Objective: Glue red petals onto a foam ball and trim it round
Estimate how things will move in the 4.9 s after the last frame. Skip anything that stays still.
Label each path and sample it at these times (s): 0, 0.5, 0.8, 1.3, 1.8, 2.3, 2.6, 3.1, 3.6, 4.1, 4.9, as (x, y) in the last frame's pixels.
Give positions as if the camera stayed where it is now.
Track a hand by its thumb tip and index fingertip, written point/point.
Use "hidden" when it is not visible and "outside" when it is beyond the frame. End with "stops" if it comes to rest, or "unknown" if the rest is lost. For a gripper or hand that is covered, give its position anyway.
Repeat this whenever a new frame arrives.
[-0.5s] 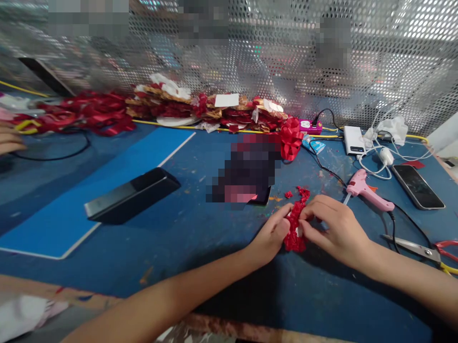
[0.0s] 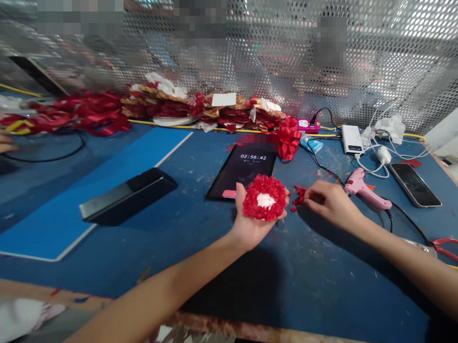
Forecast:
red petal-covered foam ball: (265, 199) (271, 204) (279, 208) (282, 215) (285, 217) (285, 214) (281, 206) (280, 206) (287, 215) (290, 220) (291, 224)
pink hot glue gun: (361, 188) (361, 188) (361, 188) (361, 188) (361, 188) (358, 183) (368, 178) (366, 215) (330, 268) (332, 269) (335, 276)
small red petal: hidden hidden (303, 213) (293, 217) (296, 220) hidden hidden hidden hidden hidden hidden
left hand: (235, 174)/(277, 186) (243, 178)/(283, 191) (254, 193)/(286, 192) (262, 195)/(298, 197) (261, 201)/(295, 200) (262, 199)/(296, 200) (262, 187)/(289, 193) (263, 187)/(288, 195) (269, 206)/(289, 199) (272, 211)/(296, 207) (273, 206)/(302, 213)
right hand: (307, 201)/(305, 204) (299, 211)/(298, 215) (304, 212)/(301, 217) (298, 215)/(295, 222) (302, 212)/(309, 213) (368, 197)/(368, 190) (372, 189)/(375, 179) (366, 209)/(357, 201) (346, 257)/(329, 243) (347, 248)/(337, 253) (350, 254)/(336, 260)

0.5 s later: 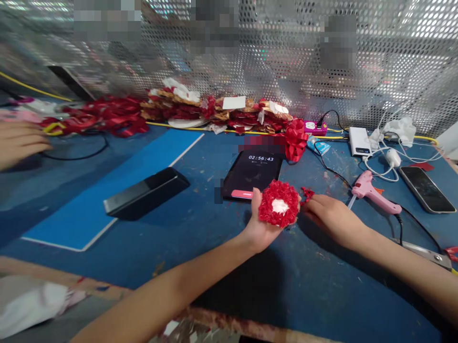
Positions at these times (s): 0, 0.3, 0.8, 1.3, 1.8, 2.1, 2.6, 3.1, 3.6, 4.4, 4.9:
red petal-covered foam ball: (279, 205) (287, 209) (291, 216) (293, 218) (293, 215) (288, 207) (288, 207) (295, 216) (298, 221) (299, 225) (300, 229)
pink hot glue gun: (370, 191) (370, 191) (370, 191) (370, 191) (366, 186) (376, 181) (374, 218) (338, 271) (340, 271) (343, 279) (347, 285)
small red petal: hidden (311, 214) (301, 219) (304, 221) hidden hidden hidden hidden hidden hidden hidden
left hand: (253, 179)/(290, 193) (264, 194)/(293, 193) (272, 196)/(306, 198) (271, 202)/(303, 201) (271, 199)/(304, 202) (270, 188)/(296, 195) (271, 188)/(295, 197) (278, 207)/(297, 200) (281, 211)/(303, 208) (282, 207)/(309, 214) (282, 208)/(311, 222)
right hand: (305, 212)/(305, 217) (312, 214)/(309, 219) (306, 216)/(303, 224) (310, 213)/(317, 215) (376, 201)/(376, 194) (380, 193)/(384, 182) (375, 213)/(365, 204) (354, 260)/(336, 246) (355, 251)/(344, 256) (359, 258)/(344, 263) (361, 267)/(346, 270)

